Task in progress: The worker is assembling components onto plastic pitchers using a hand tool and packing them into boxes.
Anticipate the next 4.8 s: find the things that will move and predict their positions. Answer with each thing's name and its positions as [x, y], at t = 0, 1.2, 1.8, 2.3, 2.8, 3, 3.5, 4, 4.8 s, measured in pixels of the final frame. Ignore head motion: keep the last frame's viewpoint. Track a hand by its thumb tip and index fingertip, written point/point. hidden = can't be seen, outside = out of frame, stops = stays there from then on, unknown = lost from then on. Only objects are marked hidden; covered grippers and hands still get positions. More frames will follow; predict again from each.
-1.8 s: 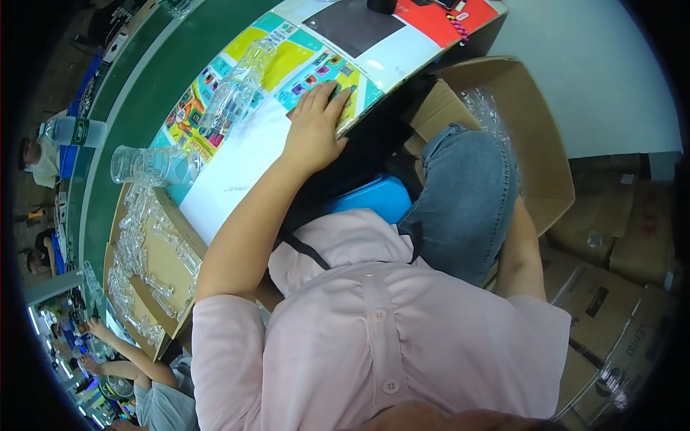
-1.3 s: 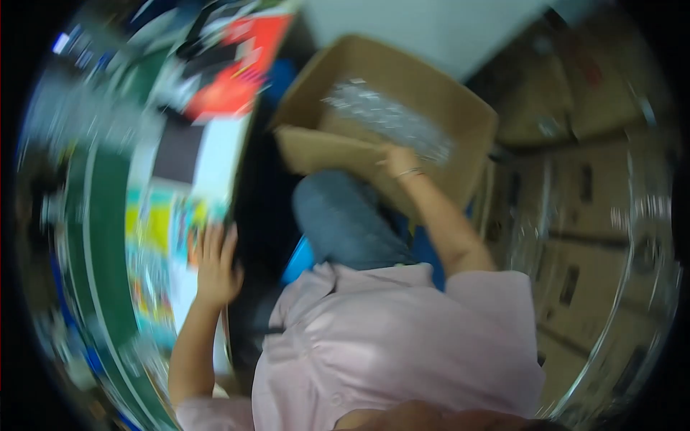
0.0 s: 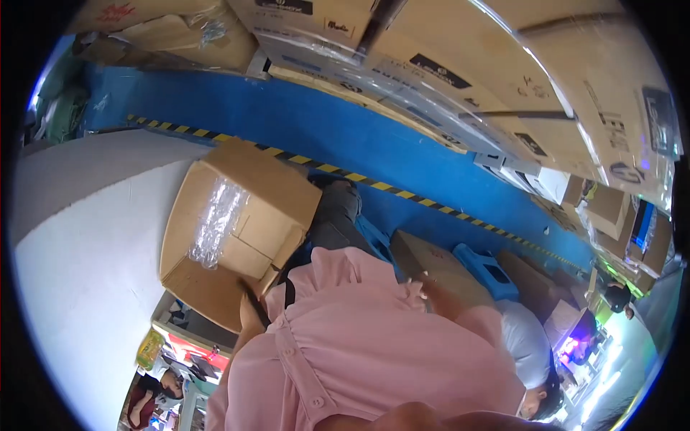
open cardboard box of pitchers: [237, 228] [210, 230] [219, 248] [224, 253] [224, 253] [224, 253] [224, 253] [231, 291] [233, 265]
left hand: [258, 292]/[259, 291] [217, 216]/[215, 222] [238, 224]/[236, 229] [310, 218]/[300, 222] [393, 60]/[383, 66] [379, 81]/[371, 84] [420, 151]/[421, 153] [430, 217]/[430, 215] [405, 278]/[406, 275]
right hand: [409, 271]/[410, 271] [468, 178]/[467, 171] [451, 107]/[444, 95] [231, 85]/[232, 87] [176, 135]/[181, 132] [182, 181]/[185, 177] [284, 236]/[282, 238] [313, 310]/[314, 308] [292, 350]/[289, 358]

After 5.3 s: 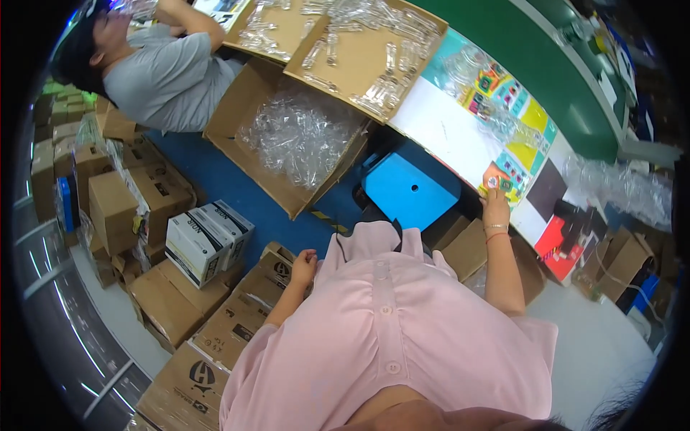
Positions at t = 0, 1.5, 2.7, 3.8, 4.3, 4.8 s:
blue plastic stool: [409, 191] [409, 191] [409, 191] [393, 211] [397, 212] [393, 206]
open cardboard box of pitchers: [481, 264] [481, 264] [481, 264] [481, 264] [477, 283] [479, 287]
left hand: [316, 257]/[315, 252] [370, 144]/[373, 139] [451, 133]/[460, 117] [358, 222]/[351, 194] [364, 223]/[370, 194] [340, 264]/[354, 261]
right hand: [482, 201]/[491, 195] [432, 219]/[446, 211] [329, 385]/[332, 382] [391, 255]/[401, 246] [435, 286]/[440, 280] [427, 306]/[430, 298]

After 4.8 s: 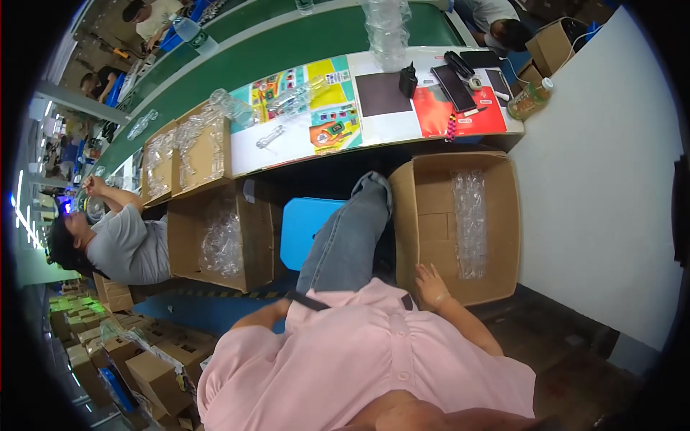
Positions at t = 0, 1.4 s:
open cardboard box of pitchers: [456, 228] [440, 212]
left hand: [303, 304]/[311, 294] [266, 220]/[268, 213]
right hand: [420, 288]/[419, 279] [395, 279]/[398, 271]

